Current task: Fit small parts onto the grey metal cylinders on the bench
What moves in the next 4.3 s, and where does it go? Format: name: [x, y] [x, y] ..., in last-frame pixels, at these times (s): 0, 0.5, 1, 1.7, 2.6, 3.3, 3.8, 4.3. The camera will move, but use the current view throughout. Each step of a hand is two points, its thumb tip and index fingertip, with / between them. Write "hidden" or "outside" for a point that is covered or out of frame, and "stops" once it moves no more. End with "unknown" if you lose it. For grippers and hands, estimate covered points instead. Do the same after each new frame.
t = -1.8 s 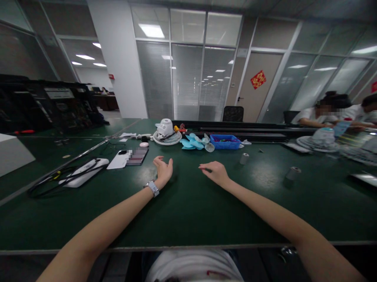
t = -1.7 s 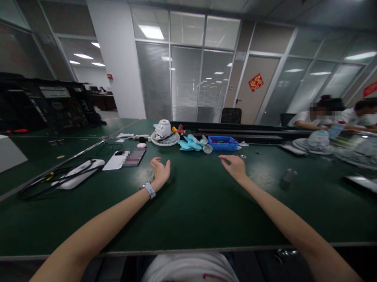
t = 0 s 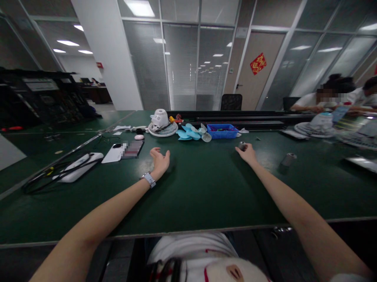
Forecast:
grey metal cylinder: [242, 147] [242, 147] [242, 146] [194, 159] [192, 161] [237, 146] stops
left hand: [168, 152]/[160, 149] [169, 152]/[169, 153] [169, 152]/[169, 152] [191, 158]/[193, 152] [185, 157]/[179, 152] [170, 149]/[169, 150] [166, 148]/[164, 150] [168, 149]/[165, 150]
right hand: [236, 148]/[243, 145] [237, 149]/[243, 146] [238, 148]/[243, 146] [192, 165]/[193, 159] [190, 167]/[192, 160] [233, 147]/[238, 145] [183, 165]/[178, 163] [230, 140]/[226, 137]

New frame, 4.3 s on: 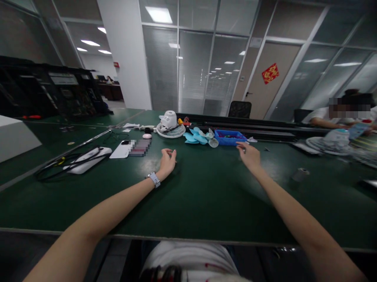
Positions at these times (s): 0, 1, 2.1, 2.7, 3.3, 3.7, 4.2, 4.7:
grey metal cylinder: [244, 155] [244, 155] [244, 155] [244, 155] [197, 166] [200, 166] [198, 166] [246, 152]
left hand: [175, 151]/[171, 152] [176, 152]/[172, 152] [176, 155]/[171, 152] [176, 159]/[175, 155] [191, 161]/[192, 158] [200, 162]/[201, 160] [190, 164]/[186, 161] [189, 160]/[186, 157]
right hand: [238, 147]/[234, 144] [240, 153]/[246, 150] [239, 156]/[244, 153] [239, 155]/[244, 153] [195, 171]/[196, 163] [195, 172]/[196, 164] [195, 172]/[196, 164] [239, 153]/[244, 150]

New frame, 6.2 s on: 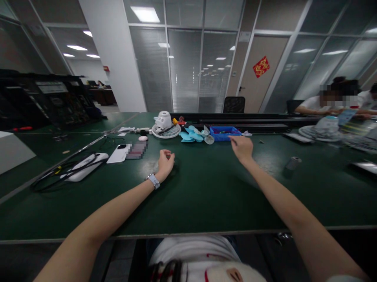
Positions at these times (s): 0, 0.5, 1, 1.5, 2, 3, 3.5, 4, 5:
grey metal cylinder: [248, 149] [248, 149] [248, 149] [249, 148] [249, 149] [194, 166] [193, 165] [253, 145] [253, 151]
left hand: [173, 154]/[169, 153] [173, 154]/[170, 153] [173, 155]/[170, 153] [173, 155]/[170, 153] [173, 155]/[170, 153] [194, 161]/[196, 162] [185, 168]/[186, 167] [174, 156]/[177, 155] [170, 156]/[173, 155]
right hand: [232, 141]/[228, 138] [252, 144]/[250, 139] [252, 144]/[249, 143] [240, 152]/[252, 145] [243, 150]/[248, 148] [190, 173]/[192, 164] [190, 174]/[192, 165] [245, 144]/[250, 142] [193, 170]/[185, 173]

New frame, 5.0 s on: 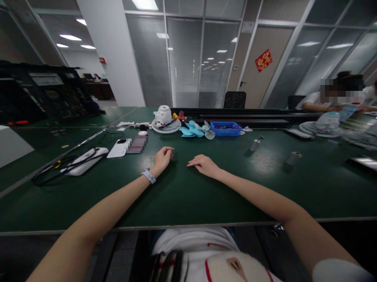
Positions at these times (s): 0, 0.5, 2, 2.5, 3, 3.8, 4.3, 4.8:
grey metal cylinder: [254, 145] [254, 145] [257, 144] [256, 144] [217, 144] [189, 163] [235, 137] [251, 144]
left hand: [171, 150]/[173, 149] [172, 151]/[175, 150] [173, 151]/[175, 150] [173, 151]/[176, 150] [178, 152]/[180, 151] [185, 156]/[186, 154] [182, 153]/[184, 156] [172, 146]/[176, 153]
right hand: [193, 165]/[186, 167] [260, 138]/[259, 135] [250, 146]/[257, 141] [250, 145]/[256, 143] [214, 147]/[215, 142] [186, 170]/[186, 161] [228, 138]/[233, 134] [245, 142]/[259, 136]

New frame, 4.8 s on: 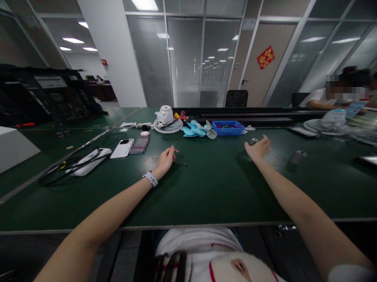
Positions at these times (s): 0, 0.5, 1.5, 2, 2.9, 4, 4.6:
right hand: [247, 141]/[262, 135] [187, 170]/[180, 167] [255, 138]/[251, 136] [252, 140]/[255, 136] [249, 144]/[256, 142] [249, 144]/[256, 142] [250, 141]/[257, 140]

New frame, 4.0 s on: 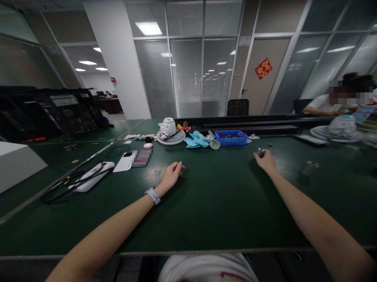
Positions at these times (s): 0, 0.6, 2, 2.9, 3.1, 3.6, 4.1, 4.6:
grey metal cylinder: [260, 154] [261, 152] [216, 161] [260, 156] stops
left hand: [182, 163]/[184, 169] [176, 160]/[176, 163] [192, 175]/[193, 173] [184, 165]/[184, 166] stops
right hand: [255, 153]/[261, 151] [255, 151]/[262, 149] [211, 165]/[213, 158] [207, 170]/[203, 160] [193, 180]/[188, 175] [257, 146]/[256, 146] [263, 148]/[265, 149] [264, 149]/[267, 150]

